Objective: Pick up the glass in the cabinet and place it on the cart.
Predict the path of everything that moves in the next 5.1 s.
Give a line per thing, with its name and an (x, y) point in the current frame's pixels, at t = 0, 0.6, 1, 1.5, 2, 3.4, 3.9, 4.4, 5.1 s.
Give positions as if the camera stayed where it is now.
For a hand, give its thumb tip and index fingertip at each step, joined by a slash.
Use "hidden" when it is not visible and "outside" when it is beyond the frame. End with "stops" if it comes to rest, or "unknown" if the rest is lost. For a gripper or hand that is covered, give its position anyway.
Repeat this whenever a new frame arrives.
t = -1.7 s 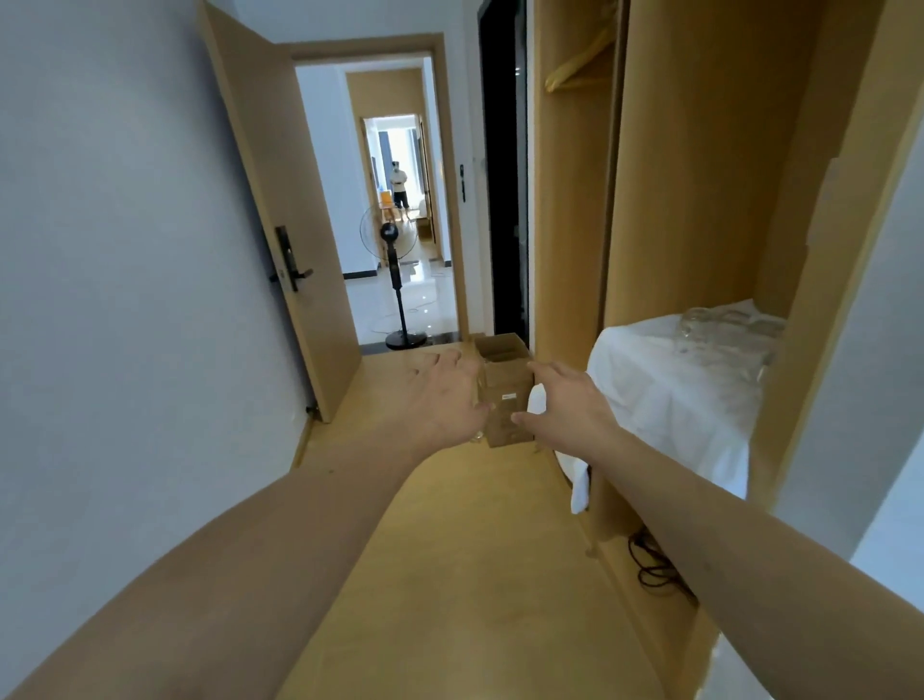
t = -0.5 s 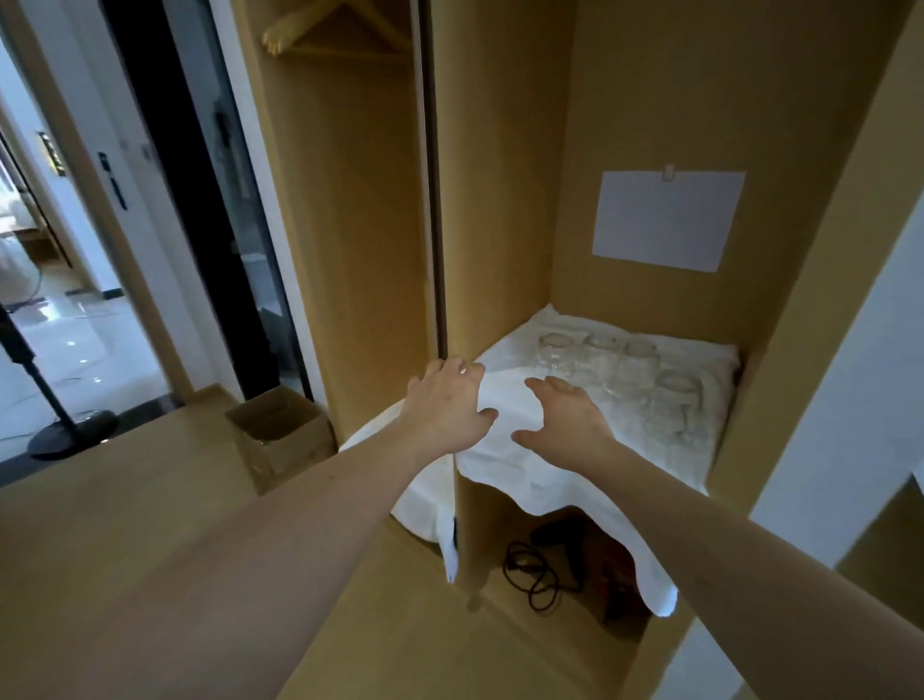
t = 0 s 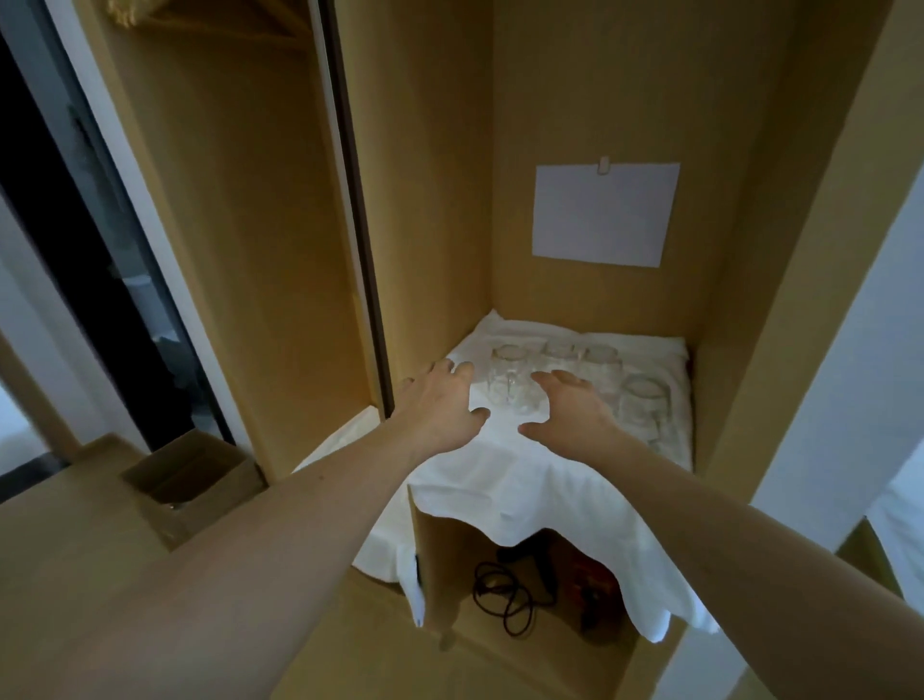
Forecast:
clear glass mug with handle: (508, 375) (508, 375) (508, 375) (508, 384) (495, 378) (778, 464) outside hidden hidden
tall clear glass tumbler: (559, 361) (559, 361) (559, 361) (557, 381) (555, 379) outside hidden hidden hidden
left hand: (487, 408)/(469, 372) (518, 357)/(503, 336) (527, 367)/(519, 337) (518, 388)/(522, 352) (495, 394)/(502, 350) (807, 500)/(782, 417) outside unknown
right hand: (519, 426)/(535, 370) (531, 361)/(544, 327) (550, 385)/(541, 352) (556, 385)/(544, 358) (551, 381)/(547, 357) (894, 601)/outside unknown

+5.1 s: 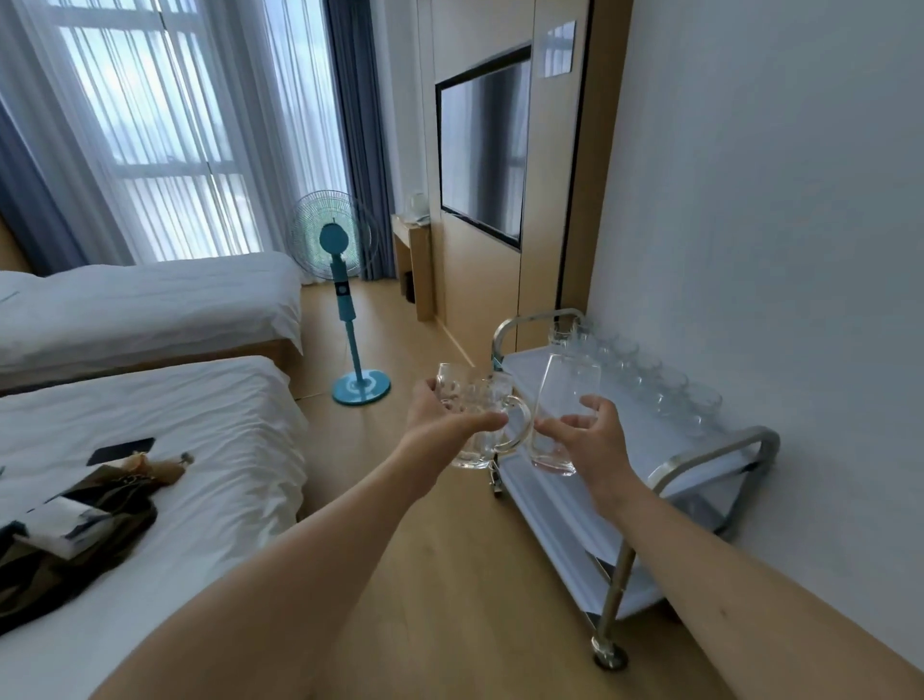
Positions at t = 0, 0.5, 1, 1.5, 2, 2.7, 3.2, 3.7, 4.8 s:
clear glass mug with handle: (475, 416) (479, 392) (497, 355) (526, 363) (542, 365) (578, 372) (603, 379) stops
tall clear glass tumbler: (564, 411) (553, 387) (557, 355) (583, 370) (589, 366) (606, 365) (625, 362) (629, 361) (606, 352)
left hand: (509, 423)/(456, 389) (496, 401)/(453, 358) (519, 353)/(482, 321) (544, 354)/(516, 334) (547, 354)/(537, 325) (568, 363)/(582, 335) (592, 371)/(613, 351) (596, 372)/(615, 353) (578, 350)/(587, 335)
right hand: (531, 419)/(576, 397) (524, 389)/(565, 375) (535, 357)/(567, 349) (562, 368)/(593, 364) (567, 361)/(601, 364) (584, 363)/(619, 365) (603, 364)/(639, 364) (606, 362)/(641, 363) (584, 350)/(618, 353)

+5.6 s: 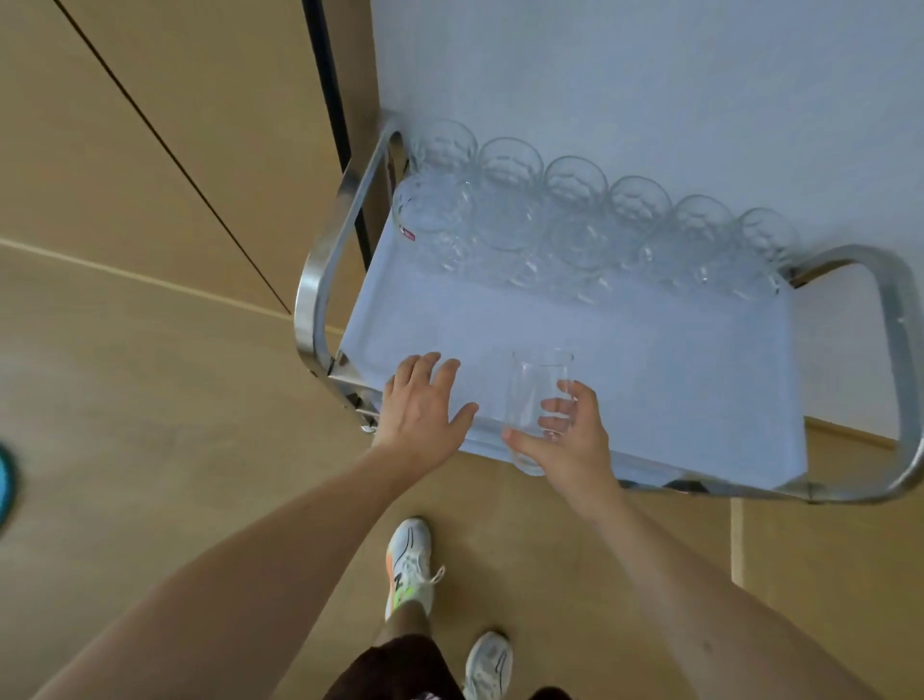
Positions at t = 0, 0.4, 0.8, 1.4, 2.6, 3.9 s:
tall clear glass tumbler: (539, 410) (548, 504) (540, 483) (527, 414) (447, 348) (422, 298)
left hand: (471, 401)/(450, 361) (489, 499)/(467, 457) (491, 481)/(476, 447) (481, 418)/(472, 392) (436, 392)/(421, 371) (434, 392)/(419, 374)
right hand: (500, 431)/(553, 383) (515, 528)/(561, 477) (513, 501)/(552, 461) (501, 428)/(538, 399) (426, 372)/(456, 331) (409, 326)/(440, 297)

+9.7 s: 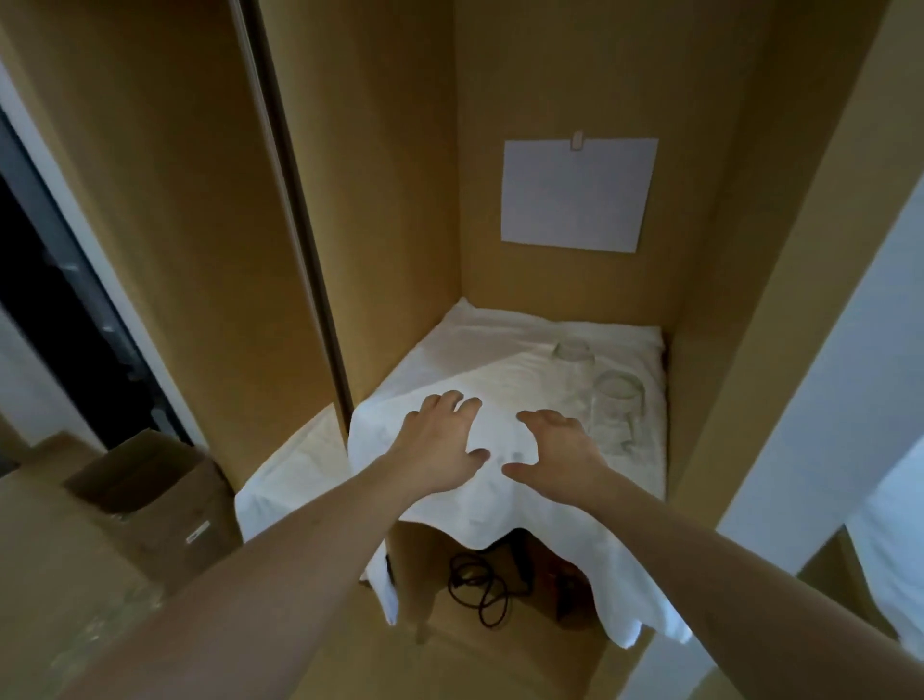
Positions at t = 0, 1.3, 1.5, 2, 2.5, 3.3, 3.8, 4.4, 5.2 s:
tall clear glass tumbler: (570, 377) (570, 377) (570, 377) (572, 374) (562, 386) (529, 324) (790, 435) hidden hidden
clear glass mug with handle: (616, 411) (616, 411) (613, 412) (609, 412) (607, 417) (584, 409) outside hidden hidden
left hand: (488, 447)/(475, 397) (567, 387)/(591, 337) (562, 394)/(590, 353) (564, 395)/(593, 359) (557, 394)/(583, 362) (527, 356)/(518, 311) (806, 516)/(774, 391) unknown
right hand: (503, 462)/(521, 409) (581, 407)/(609, 363) (596, 421)/(605, 375) (596, 420)/(605, 389) (594, 427)/(608, 385) (563, 393)/(630, 415) outside unknown

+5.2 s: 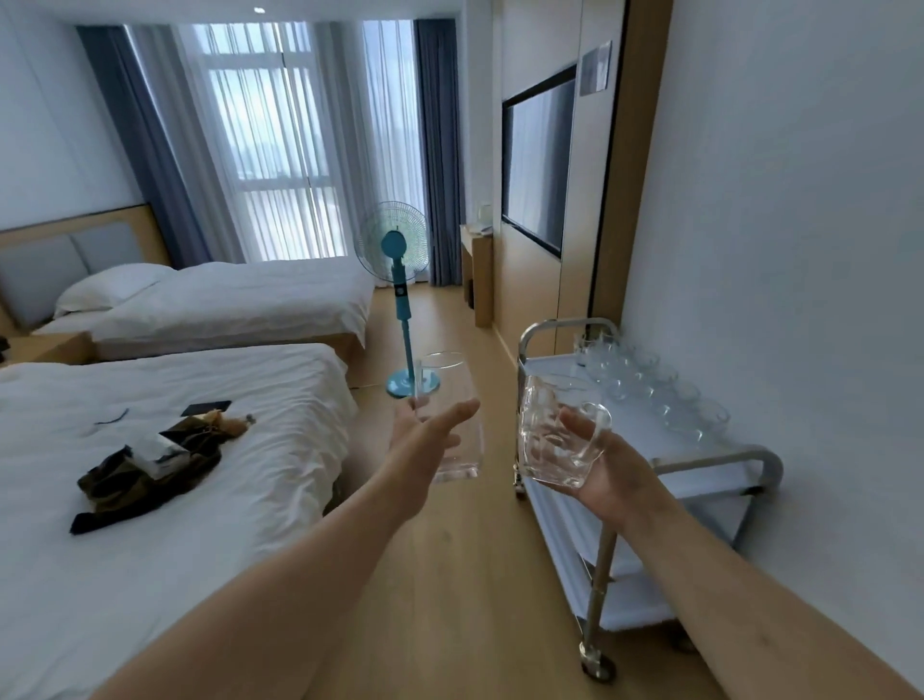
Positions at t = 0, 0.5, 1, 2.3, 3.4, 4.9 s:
tall clear glass tumbler: (449, 416) (435, 373) (459, 364) (554, 329) (586, 360) (599, 364)
clear glass mug with handle: (560, 432) (504, 394) (509, 384) (583, 360) (619, 386) (631, 396)
left hand: (478, 401)/(434, 397) (455, 366)/(438, 356) (475, 354)/(460, 354) (567, 320)/(560, 326) (595, 370)/(591, 363) (594, 383)/(602, 372)
right hand: (554, 419)/(535, 410) (496, 374)/(487, 374) (499, 370)/(499, 368) (573, 340)/(584, 355) (601, 375)/(631, 390) (631, 410)/(644, 396)

